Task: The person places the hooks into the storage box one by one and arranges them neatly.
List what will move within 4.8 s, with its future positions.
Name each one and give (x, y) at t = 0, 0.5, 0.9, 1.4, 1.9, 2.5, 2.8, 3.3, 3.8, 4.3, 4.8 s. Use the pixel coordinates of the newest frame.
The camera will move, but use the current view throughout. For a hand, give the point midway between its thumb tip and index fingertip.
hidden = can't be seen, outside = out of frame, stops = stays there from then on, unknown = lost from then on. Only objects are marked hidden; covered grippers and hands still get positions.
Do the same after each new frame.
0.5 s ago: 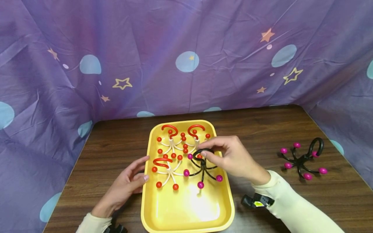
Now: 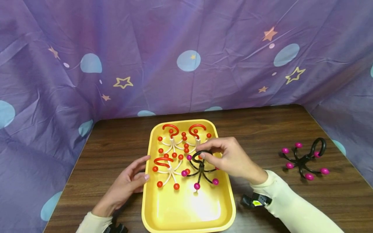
right hand: (204, 151) (207, 154) (208, 154) (215, 148) (230, 139) (255, 131) (268, 128) (289, 130) (323, 131) (326, 135) (320, 139)

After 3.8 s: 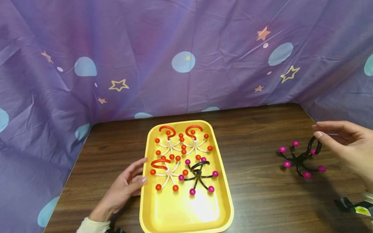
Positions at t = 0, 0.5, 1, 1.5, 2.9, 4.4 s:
black hook with pink balls: (301, 158) (301, 158) (299, 156) (300, 157) (288, 154) (252, 165)
right hand: (319, 129) (321, 133) (316, 137) (315, 139) (309, 131) (270, 145)

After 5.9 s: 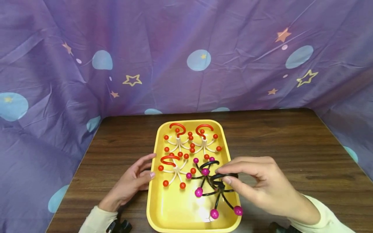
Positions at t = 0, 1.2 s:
black hook with pink balls: (220, 189) (182, 201)
right hand: (226, 174) (180, 188)

